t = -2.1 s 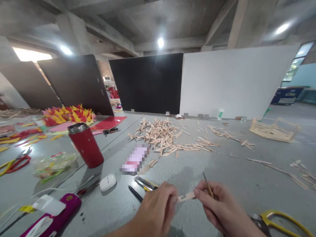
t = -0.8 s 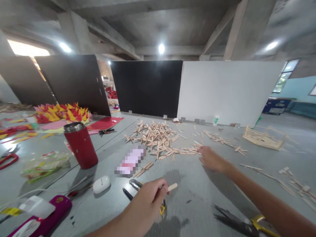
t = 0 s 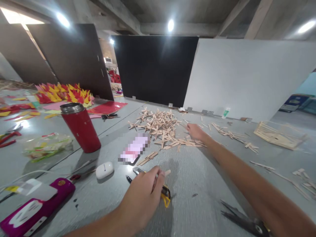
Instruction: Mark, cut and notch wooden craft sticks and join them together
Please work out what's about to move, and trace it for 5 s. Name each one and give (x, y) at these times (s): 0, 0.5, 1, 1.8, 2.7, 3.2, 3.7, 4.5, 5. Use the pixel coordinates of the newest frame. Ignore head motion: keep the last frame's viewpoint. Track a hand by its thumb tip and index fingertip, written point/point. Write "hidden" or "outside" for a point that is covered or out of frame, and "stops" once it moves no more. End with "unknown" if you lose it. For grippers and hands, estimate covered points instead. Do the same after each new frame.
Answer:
notched wooden craft stick: (166, 173) (167, 172) (162, 166) hidden hidden hidden hidden hidden hidden
plain wooden craft stick: hidden hidden hidden hidden hidden hidden hidden (209, 234) outside
left hand: (162, 170)/(160, 186) (162, 168)/(160, 185) (157, 168)/(161, 164) (150, 163)/(158, 152) (159, 173)/(162, 171) (154, 177)/(159, 169) (154, 178)/(160, 170) unknown
right hand: (182, 132)/(183, 128) (184, 125)/(183, 125) (192, 133)/(192, 138) (171, 146)/(171, 142) (196, 142)/(196, 139) unknown

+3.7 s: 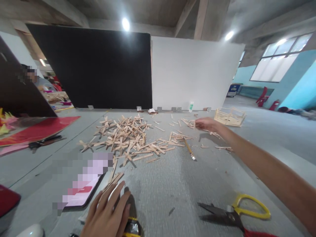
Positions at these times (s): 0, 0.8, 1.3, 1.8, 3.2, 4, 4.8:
black pen: outside outside outside outside hidden (228, 231) outside
yellow and black utility knife: (131, 228) (131, 228) (131, 228) (131, 228) (127, 217) (123, 211) (123, 211)

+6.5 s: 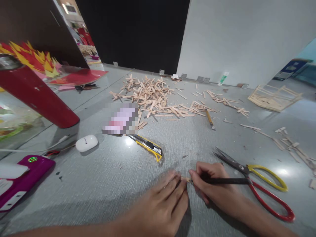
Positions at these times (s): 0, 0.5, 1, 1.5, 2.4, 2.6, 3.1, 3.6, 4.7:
notched wooden craft stick: hidden hidden hidden hidden (156, 124) (167, 136) (183, 156) (187, 165) (178, 214)
crossed pair of wooden sticks: (142, 125) (142, 125) (149, 129) (157, 133) (156, 147) (175, 165) (219, 191) (222, 182) (222, 178)
plain wooden craft stick: (185, 180) (189, 173) (200, 164) hidden hidden hidden (230, 169) stops
black pen: (224, 181) (236, 180) (261, 197) (252, 186) (239, 170) stops
yellow and black utility knife: (148, 145) (141, 140) (151, 150) (151, 150) (174, 137) (217, 127) stops
left hand: (181, 209)/(189, 193) (159, 156)/(155, 161) (138, 130)/(144, 129) (146, 141)/(153, 144) (159, 134)/(158, 132) (173, 145)/(170, 144) (193, 169)/(185, 166) (176, 163)/(182, 165) (180, 194)/(186, 199)
right hand: (187, 171)/(200, 188) (193, 166)/(206, 184) (204, 161)/(213, 174) (214, 169)/(192, 151) (176, 148)/(173, 133) (180, 156)/(175, 140) (192, 172)/(196, 165) (203, 170)/(201, 174) (209, 162)/(199, 158)

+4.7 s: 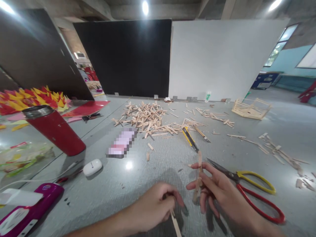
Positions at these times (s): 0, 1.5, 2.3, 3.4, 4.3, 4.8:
notched wooden craft stick: (176, 224) (160, 227) (166, 235) (180, 210) (193, 167) (189, 177)
crossed pair of wooden sticks: (199, 178) (178, 187) (179, 197) (178, 186) (180, 192) (185, 201)
left hand: (176, 204)/(182, 210) (184, 184)/(182, 205) (190, 201)/(187, 219) (185, 183)/(177, 194) (185, 187)/(186, 181) (191, 195)/(194, 200)
right hand: (196, 169)/(191, 169) (210, 193)/(193, 186) (208, 215)/(189, 201) (201, 228)/(187, 223) (203, 176)/(198, 169) (202, 186)/(194, 179)

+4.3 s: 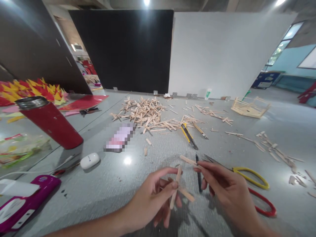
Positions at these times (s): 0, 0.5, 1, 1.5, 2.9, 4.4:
notched wooden craft stick: (190, 162) (185, 172) (179, 181) (179, 182) (196, 187) (196, 180)
crossed pair of wooden sticks: (176, 186) (181, 194) (181, 192) (182, 188) (187, 200) (178, 189)
left hand: (181, 181)/(183, 176) (187, 189)/(190, 194) (186, 186)/(183, 190) (189, 189)/(183, 199) (189, 200)/(187, 212) (173, 183)/(177, 195)
right hand: (200, 171)/(195, 164) (198, 180)/(190, 174) (196, 198)/(188, 195) (193, 197)/(190, 201) (196, 182)/(192, 181) (202, 184)/(199, 190)

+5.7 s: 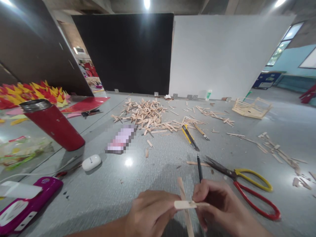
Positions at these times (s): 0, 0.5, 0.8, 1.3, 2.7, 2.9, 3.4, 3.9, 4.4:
notched wooden craft stick: (189, 205) (186, 198) (185, 189) (183, 193) (184, 193) (182, 193) (183, 198) (176, 194) (176, 190)
crossed pair of wooden sticks: (187, 209) (187, 204) (185, 193) (186, 193) (186, 195) (185, 196) (186, 197) (181, 196) (181, 194)
left hand: (178, 203)/(189, 209) (188, 198)/(183, 196) (189, 199)/(183, 184) (194, 206)/(184, 193) (186, 205)/(184, 187) (182, 205)/(187, 193) (184, 205)/(187, 189) (188, 197)/(182, 199) (182, 188)/(183, 194)
right hand: (196, 205)/(198, 208) (189, 205)/(196, 206) (191, 193)/(195, 198) (189, 197)/(195, 202) (186, 195)/(186, 207) (183, 195)/(183, 206) (185, 196)/(185, 208) (179, 195)/(180, 207) (180, 193)/(180, 203)

